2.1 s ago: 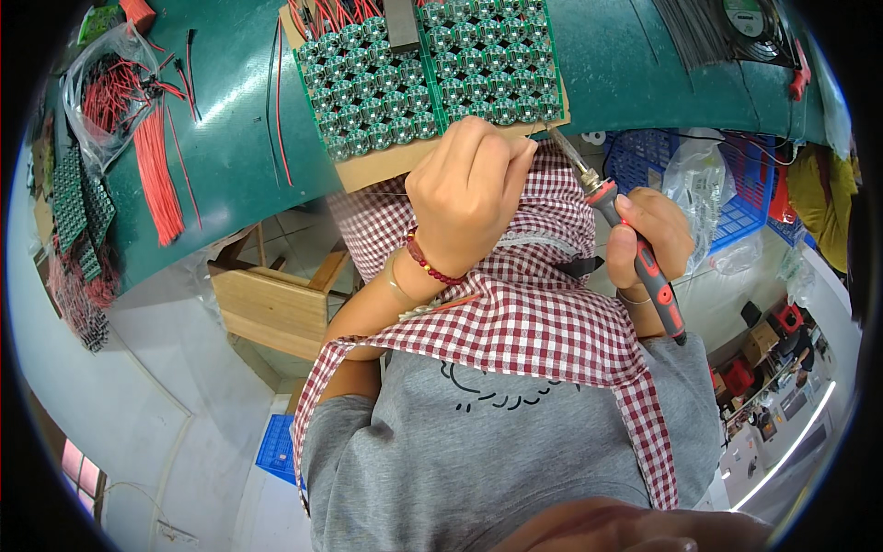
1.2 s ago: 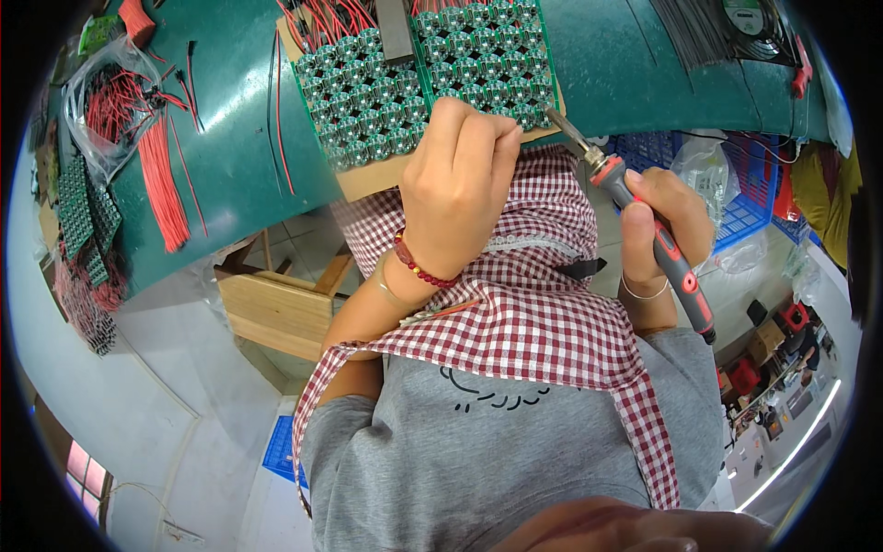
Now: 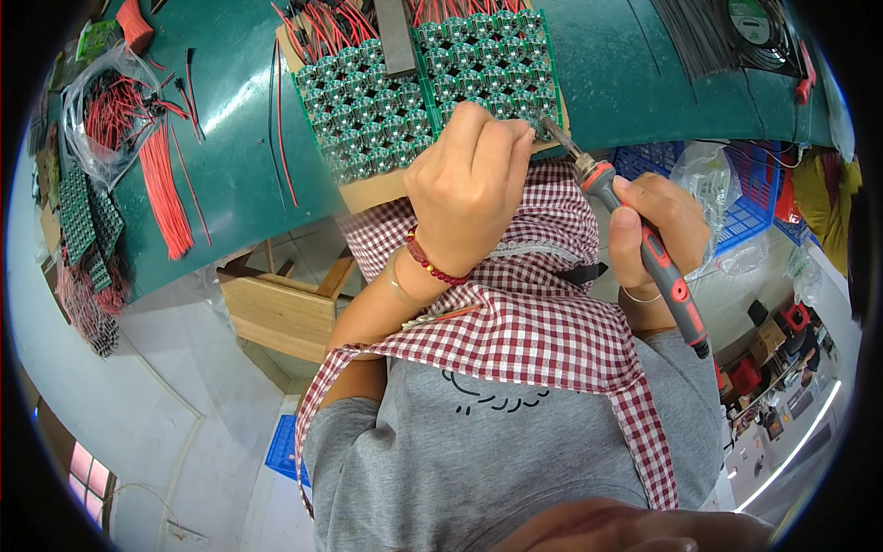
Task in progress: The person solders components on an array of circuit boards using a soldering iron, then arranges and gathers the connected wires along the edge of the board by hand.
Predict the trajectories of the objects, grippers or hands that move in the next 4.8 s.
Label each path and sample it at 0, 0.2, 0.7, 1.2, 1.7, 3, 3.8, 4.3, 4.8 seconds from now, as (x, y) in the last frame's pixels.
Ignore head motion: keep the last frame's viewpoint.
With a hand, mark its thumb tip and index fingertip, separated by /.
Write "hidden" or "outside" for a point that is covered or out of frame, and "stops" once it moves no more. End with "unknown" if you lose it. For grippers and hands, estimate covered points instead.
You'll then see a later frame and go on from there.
red and grey soldering iron: (629, 225) (627, 230) (631, 211) (628, 208) (633, 207) (650, 180) (637, 180) stops
thin solder wire: (535, 126) (535, 125) (531, 103) (530, 99) (538, 99) (500, 99) (499, 98) (508, 97) (512, 95)
left hand: (516, 129)/(510, 133) (517, 130)/(512, 134) (517, 114)/(507, 117) (516, 111)/(508, 111) (525, 102)/(514, 103) (468, 114)/(456, 126) (470, 121)/(461, 132) (475, 113)/(464, 125) (475, 111)/(469, 122)
right hand: (615, 204)/(621, 182) (610, 208)/(618, 183) (618, 184)/(623, 159) (613, 178)/(618, 158) (618, 178)/(623, 154) (626, 158)/(624, 127) (617, 149)/(617, 130) (625, 148)/(627, 130) (616, 151)/(620, 132)

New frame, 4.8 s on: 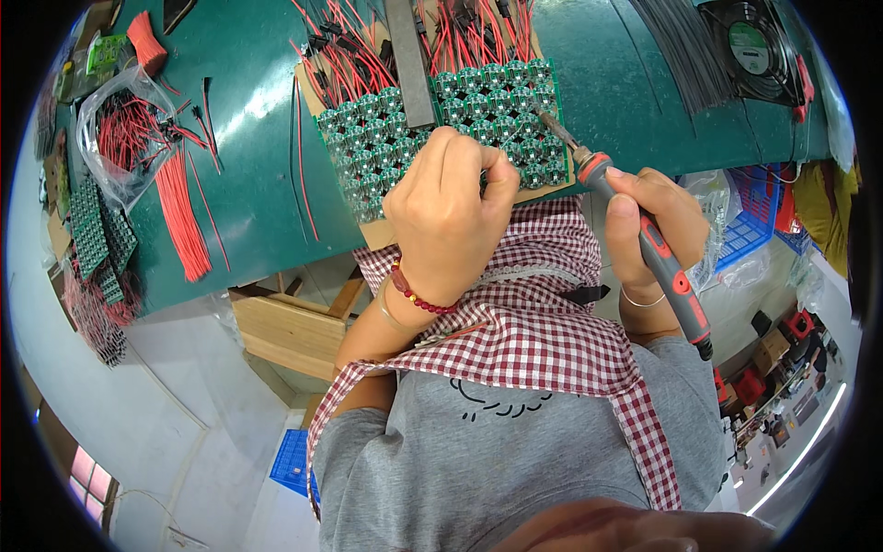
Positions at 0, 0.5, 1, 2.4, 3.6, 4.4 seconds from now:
red and grey soldering iron: (633, 224) (646, 222) (633, 206) (626, 211) (634, 207) (658, 204)
thin solder wire: (516, 139) (517, 126) (510, 116) (518, 111) stops
left hand: (482, 154)/(477, 166) (484, 146)/(476, 157) (478, 131)/(477, 140) (489, 126)/(487, 137) (495, 128)/(493, 139) (501, 127)/(502, 127)
right hand: (611, 192)/(614, 175) (631, 189)/(635, 172) (611, 165)/(612, 152) (606, 172)/(606, 155) (615, 183)/(620, 166) (637, 178)/(645, 165)

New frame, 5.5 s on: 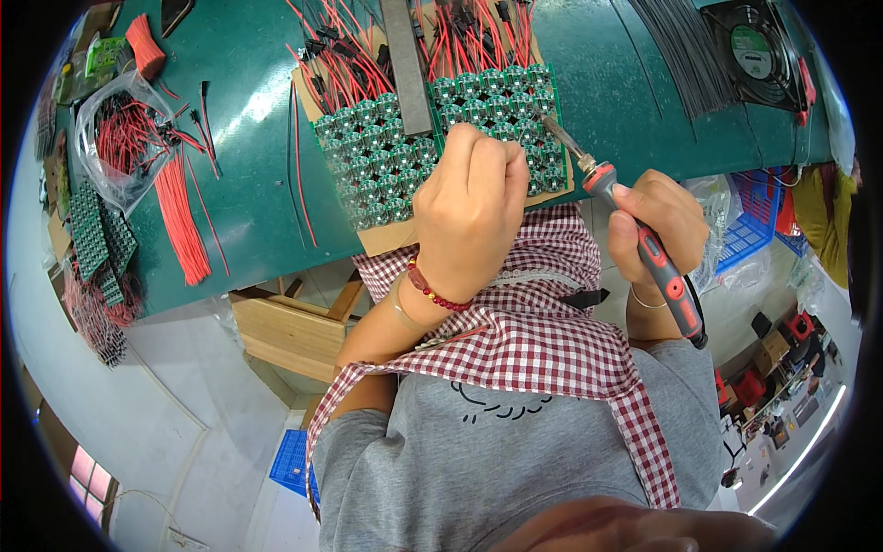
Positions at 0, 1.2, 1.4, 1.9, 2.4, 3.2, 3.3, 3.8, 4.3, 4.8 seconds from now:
red and grey soldering iron: (631, 224) (633, 244) (630, 239) (624, 239) (647, 264) (623, 256) (624, 255) (620, 259) (634, 271) (620, 275)
thin solder wire: (530, 137) (536, 165) (536, 162) (537, 157) (535, 179) (539, 183) (540, 183) (541, 178) (540, 195) (539, 194)
left hand: (509, 153)/(505, 154) (512, 176)/(506, 183) (513, 173)/(507, 181) (521, 172)/(509, 175) (519, 194)/(513, 193) (517, 193)/(514, 194) (516, 194)/(514, 196) (524, 188)/(521, 191) (518, 200)/(516, 202) unknown
right hand: (612, 205)/(620, 188) (623, 232)/(626, 213) (621, 228)/(624, 209) (612, 231)/(616, 209) (633, 261)/(643, 236) (606, 251)/(617, 231) (604, 252)/(617, 233) (602, 252)/(614, 229) (626, 271)/(635, 249) (604, 273)/(613, 255)

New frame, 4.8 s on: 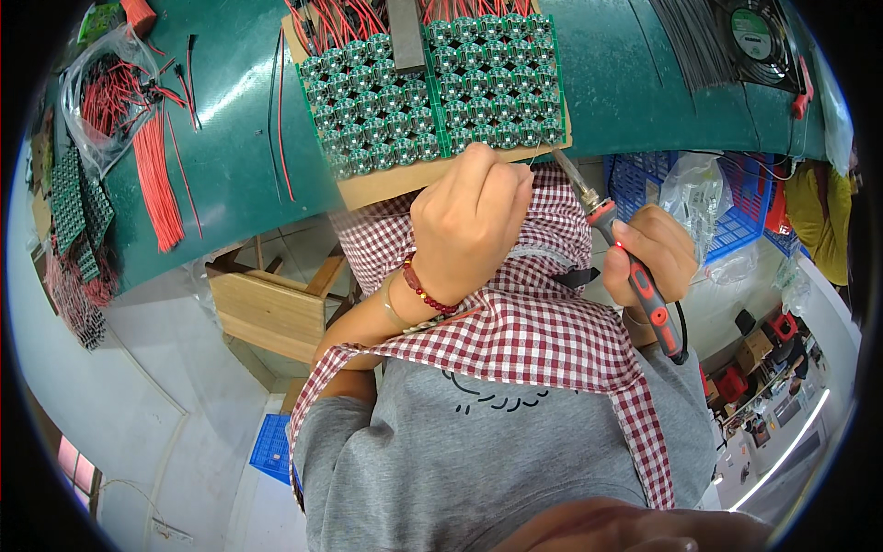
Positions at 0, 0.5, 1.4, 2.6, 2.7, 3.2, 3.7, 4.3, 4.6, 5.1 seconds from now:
red and grey soldering iron: (624, 247) (622, 246) (625, 245) (641, 245) (639, 244) (639, 245) (654, 225) (651, 234) (647, 232) (665, 228)
thin solder wire: (539, 159) (538, 158) (541, 158) (549, 157) (549, 157) (554, 154) (553, 134) (551, 131) (555, 135) (538, 125)
right hand: (606, 245)/(616, 225) (602, 242)/(616, 221) (609, 237)/(621, 219) (632, 236)/(638, 217) (629, 234)/(635, 214) (630, 234)/(636, 217) (643, 214)/(650, 195) (639, 222)/(644, 201) (636, 220)/(643, 201) (657, 219)/(663, 199)

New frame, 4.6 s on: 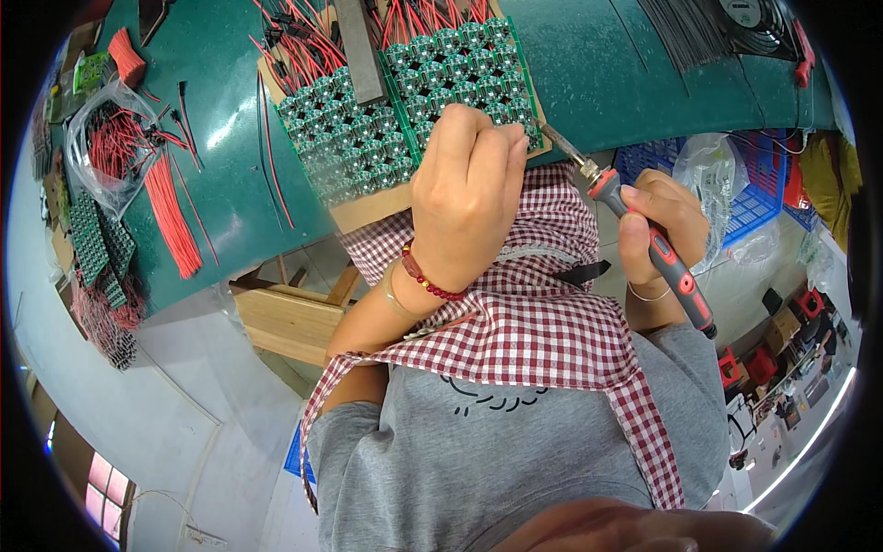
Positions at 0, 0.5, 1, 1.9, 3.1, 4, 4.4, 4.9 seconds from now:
red and grey soldering iron: (636, 222) (654, 216) (646, 213) (630, 206) (638, 177) (638, 179) (640, 180) (663, 166)
thin solder wire: (533, 134) (513, 127) (523, 111) (526, 107) (520, 87) (526, 79) (527, 79) (490, 79)
left hand: (513, 142)/(508, 136) (498, 134)/(492, 123) (505, 120)/(488, 123) (505, 111)/(493, 117) (501, 93)/(491, 96) (508, 81)/(497, 85) (504, 78)/(496, 83) (468, 83)/(458, 74)
right hand: (624, 211)/(629, 190) (645, 207)/(649, 186) unknown

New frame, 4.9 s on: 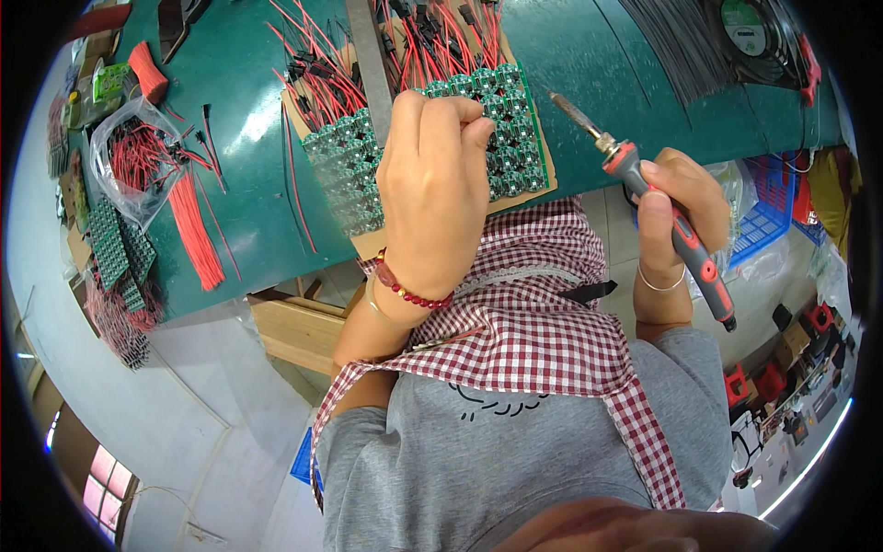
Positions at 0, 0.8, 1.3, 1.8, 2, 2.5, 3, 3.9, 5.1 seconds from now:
red and grey soldering iron: (655, 199) (638, 190) (640, 193) (660, 198) (645, 196) (635, 197) (657, 194) (684, 160) (658, 121)
flat grey metal bar: (370, 68) (370, 68) (370, 68) (370, 68) (370, 68) (370, 68) (370, 68) (267, 50) (197, 73)
thin solder wire: (498, 117) (520, 106) (525, 103) (512, 115) (513, 100) (520, 96) (512, 93) hidden hidden
left hand: (477, 121)/(469, 113) (501, 115)/(498, 109) (506, 108)/(504, 103) (493, 118)/(489, 116) (497, 109)/(494, 99) (502, 103)/(496, 86) (497, 103)/(492, 79) (257, 88)/(226, 66) (391, 251)/(405, 248)
right hand: (646, 185)/(651, 166) (622, 170)/(623, 155) (623, 172)/(626, 155) (647, 181)/(652, 165) (633, 179)/(637, 162) (622, 177)/(625, 161) (650, 179)/(653, 158) (683, 163)/(674, 120) (601, 115)/(623, 96)

